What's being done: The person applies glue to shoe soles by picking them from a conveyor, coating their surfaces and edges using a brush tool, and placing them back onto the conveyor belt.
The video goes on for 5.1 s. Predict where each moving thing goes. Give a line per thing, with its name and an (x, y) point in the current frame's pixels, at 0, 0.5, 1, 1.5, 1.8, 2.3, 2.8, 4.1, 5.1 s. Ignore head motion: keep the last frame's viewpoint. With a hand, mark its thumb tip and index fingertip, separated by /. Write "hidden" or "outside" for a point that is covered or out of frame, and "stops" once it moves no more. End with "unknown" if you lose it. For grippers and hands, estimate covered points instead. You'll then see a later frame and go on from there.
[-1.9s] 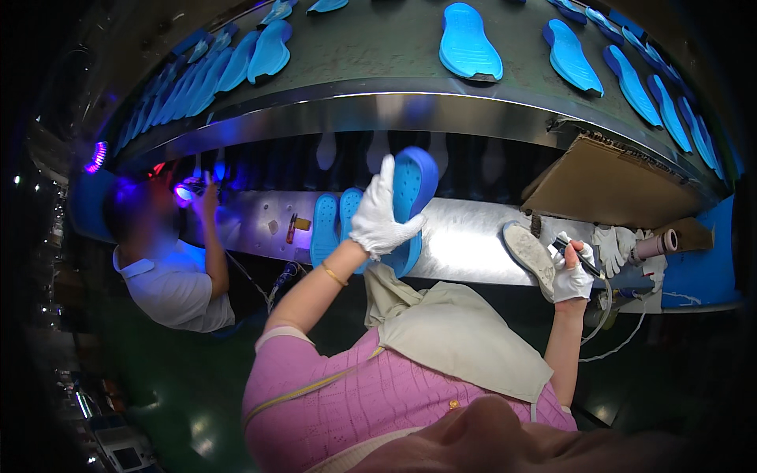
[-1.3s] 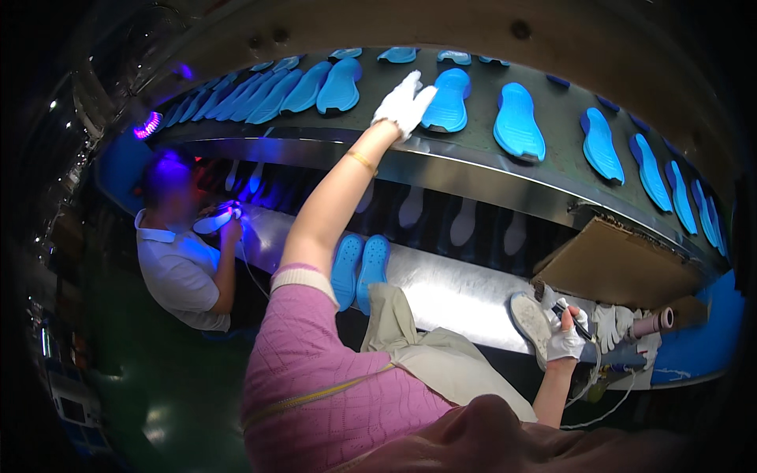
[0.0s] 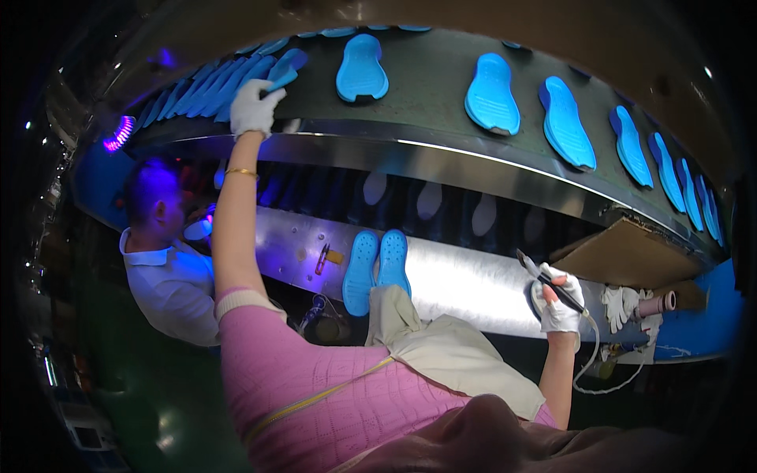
black-handled glue brush: (554, 287) (554, 277) (555, 277) (529, 308) (522, 320) (524, 332) (532, 315) (542, 309) (544, 306)
blue shoe sole: (279, 74) (429, 305) (510, 312) (507, 305) (501, 305) (498, 307) (492, 257) (515, 258) (520, 307)
left hand: (280, 91)/(268, 82) (356, 163)/(366, 224) (466, 248)/(513, 247) (466, 248)/(512, 249) (460, 242)/(509, 247) (470, 282)/(494, 284) (426, 250)/(507, 227) (528, 222)/(522, 237) (493, 260)/(523, 266)
right hand: (543, 288)/(555, 280) (543, 279)/(553, 269) (541, 272)/(551, 265) (515, 303)/(527, 298) (510, 322)/(521, 315) (514, 331)/(520, 328) (517, 321)/(522, 315) (527, 317)/(533, 314) (531, 300)/(542, 294)

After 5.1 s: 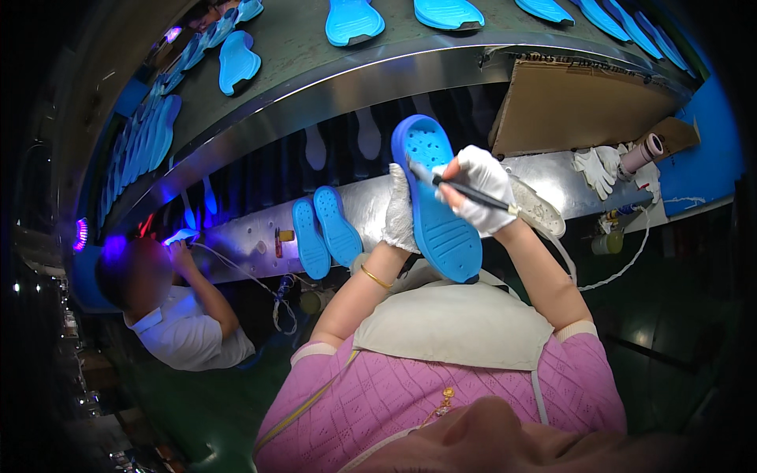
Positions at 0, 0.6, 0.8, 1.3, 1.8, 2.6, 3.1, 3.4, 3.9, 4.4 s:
black-handled glue brush: (461, 189) (450, 225) (448, 239) (456, 225) (455, 205) (442, 226) (477, 209) (492, 203) (477, 199) (501, 135)
blue shoe sole: (436, 201) (397, 179) (394, 176) (406, 145) (380, 132) (433, 144) (446, 182) (442, 169) (428, 162) (426, 188)
left hand: (389, 166)/(436, 160) (343, 156)/(406, 140) (337, 156)/(403, 142) (354, 166)/(420, 135) (327, 163)/(397, 121) (384, 123)/(426, 135) (431, 141)/(446, 160) (416, 138)/(443, 163) (380, 161)/(433, 155) (382, 183)/(442, 178)
right hand: (444, 189)/(450, 177) (433, 236)/(437, 222) (433, 243)/(437, 234) (444, 228)/(446, 220) (449, 211)/(448, 203) (435, 237)/(434, 231) (465, 222)/(465, 223) (476, 219)/(478, 209) (450, 210)/(455, 202) (479, 138)/(483, 131)

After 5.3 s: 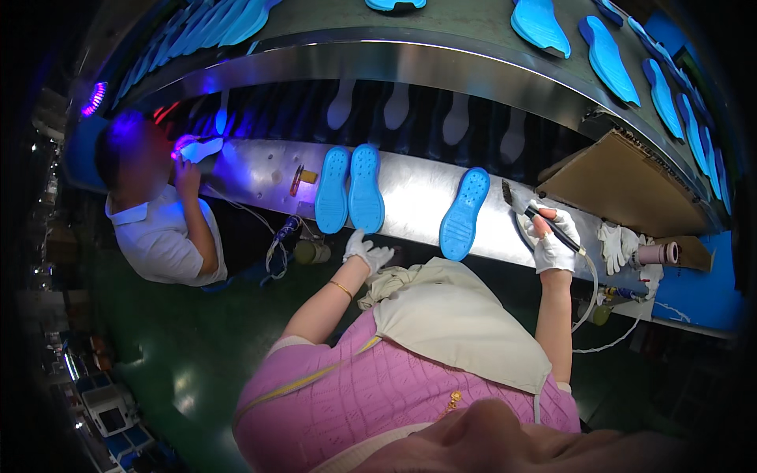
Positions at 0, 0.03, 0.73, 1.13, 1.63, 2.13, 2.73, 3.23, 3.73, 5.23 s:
black-handled glue brush: (544, 220) (543, 218) (577, 219) (593, 237) (588, 232) (596, 251) (570, 213) (557, 214) (573, 220) (503, 199)
blue shoe sole: (395, 4) (395, 4) (395, 4) (395, 4) (395, 4) outside outside stops
blue shoe sole: (365, 189) (365, 189) (401, 130) outside stops
blue shoe sole: (332, 190) (332, 190) (332, 190) (332, 190) (332, 190) (332, 190) (332, 190) (342, 194) outside outside
blue shoe sole: (246, 21) (246, 21) (246, 21) (246, 21) (246, 21) (246, 21) (246, 21) (246, 21) (246, 21) (434, 221)
left hand: (364, 221)/(381, 224) (359, 219)/(377, 221) (335, 183)/(376, 179) (440, 33)/(459, 24) (428, 4)/outside outside (338, 147)/(314, 137) (352, 196)/(328, 168) outside (383, 152)/(450, 158)
right hand: (535, 219)/(541, 210) (534, 217)/(540, 208) (570, 218)/(578, 210) (589, 235)/(595, 226) (584, 230)/(590, 222) (593, 252)/(598, 245) (568, 218)/(573, 206) (552, 215)/(560, 204) (567, 218)/(575, 209) (485, 196)/(497, 190)

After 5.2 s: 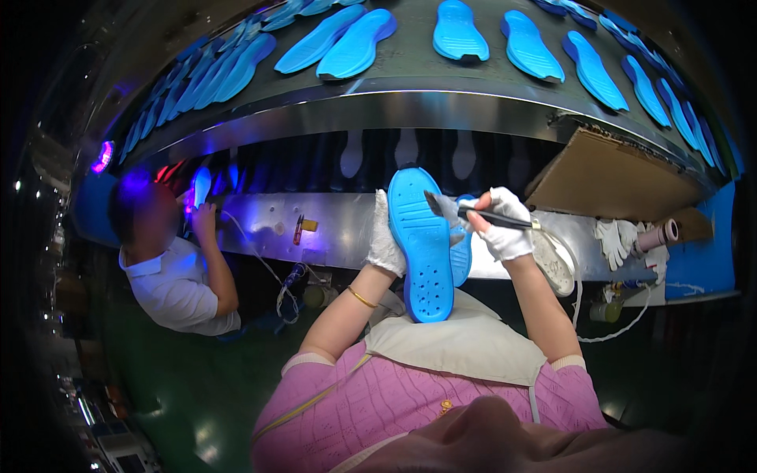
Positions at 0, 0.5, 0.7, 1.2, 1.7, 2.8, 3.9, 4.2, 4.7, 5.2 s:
black-handled glue brush: (483, 215) (485, 216) (464, 242) (478, 268) (473, 245) (463, 246) (489, 225) (476, 239) (462, 267) (487, 237)
blue shoe sole: (422, 245) (446, 242) (440, 241) (444, 245) (399, 186) (441, 184) (417, 228) (448, 236) (425, 212) (429, 208)
left hand: (371, 191)/(431, 187) (397, 190)/(447, 188) (391, 190)/(449, 190) (404, 220)/(449, 221) (343, 194)/(434, 165) (435, 146)/(457, 164) (387, 197)/(429, 197) (403, 197)/(453, 196) (376, 180)/(440, 178) (366, 189)/(443, 178)
right hand: (466, 215)/(476, 208) (461, 219)/(470, 211) (454, 239)/(461, 232) (465, 268)/(473, 263) (454, 255)/(460, 250) (455, 256)/(456, 253) (475, 222)/(485, 213) (460, 230)/(471, 221) (446, 262)/(450, 251) (471, 241)/(475, 232)

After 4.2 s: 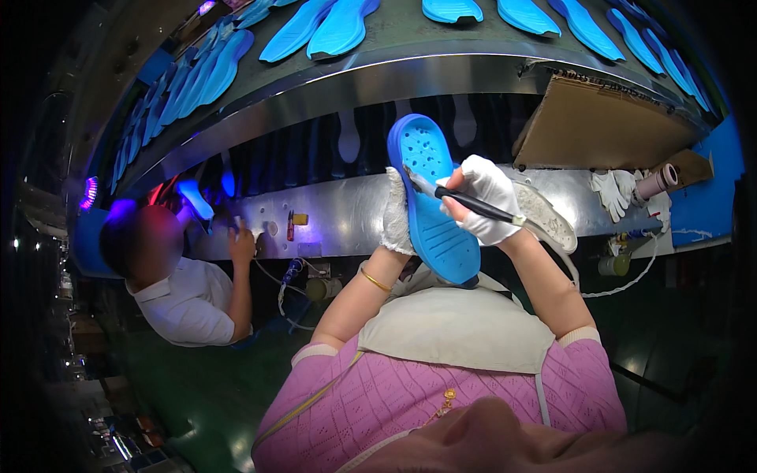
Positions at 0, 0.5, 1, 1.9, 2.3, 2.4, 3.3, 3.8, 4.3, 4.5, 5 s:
black-handled glue brush: (464, 200) (454, 231) (476, 197) (460, 208) (465, 224) (453, 213) (486, 198) (533, 131) (488, 165) (479, 194) (465, 200)
blue shoe sole: (434, 201) (407, 180) (408, 175) (389, 135) (404, 132) (421, 141) (455, 186) (445, 186) (421, 180) (408, 184) (364, 218)
left hand: (384, 170)/(436, 162) (356, 157)/(421, 146) (345, 167)/(422, 145) (337, 154)/(412, 124) (344, 128)/(417, 120) (365, 125)/(427, 124) (439, 143)/(455, 171) (402, 157)/(456, 170) (380, 167)/(428, 170) (371, 170)/(417, 169) (341, 214)/(363, 215)
right hand: (446, 193)/(456, 182) (437, 228)/(438, 215) (459, 204)/(463, 194) (446, 217)/(448, 210) (450, 241)/(451, 229) (443, 226)/(443, 219) (470, 216)/(470, 211) (518, 130)/(521, 125) (480, 179)/(482, 175) (464, 201)/(462, 195) (451, 208)/(457, 199)

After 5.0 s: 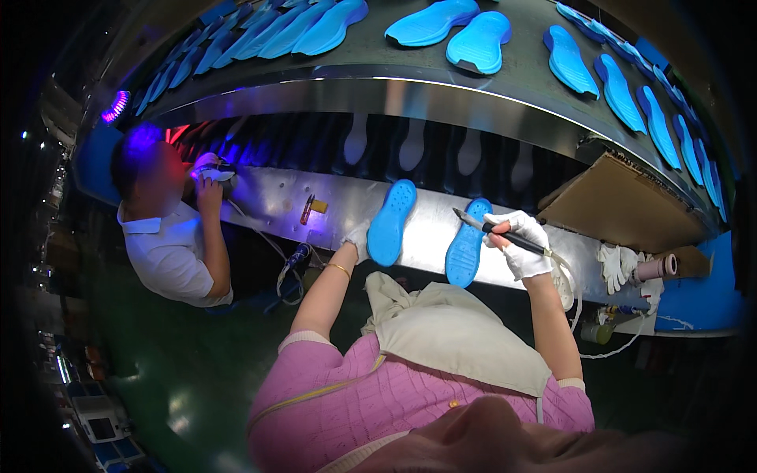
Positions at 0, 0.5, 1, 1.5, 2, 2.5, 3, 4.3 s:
black-handled glue brush: (503, 233) (531, 239) (563, 245) (556, 235) (533, 215) (539, 233) (506, 227) (490, 257)
blue shoe sole: (431, 24) (431, 24) (382, 13) (396, 20) stops
blue shoe sole: (478, 43) (478, 43) (478, 43) (477, 26) (488, 32) stops
blue shoe sole: (329, 28) (329, 28) (329, 28) (329, 28) (331, 29) (280, 61) (441, 242) (460, 231)
left hand: (367, 211)/(386, 219) (431, 35)/outside (406, 26)/(364, 10) (493, 40)/(461, 8) (304, 63)/(313, 46) (179, 50)/(212, 43) (397, 176)/(462, 189) (430, 208)/(461, 211)
right hand: (488, 237)/(496, 230) (516, 239)/(524, 234) (551, 246)/(559, 242) (545, 236)/(555, 231) (523, 219)/(532, 213) (524, 236)/(532, 229) (492, 226)/(504, 216) (484, 256)/(489, 252)

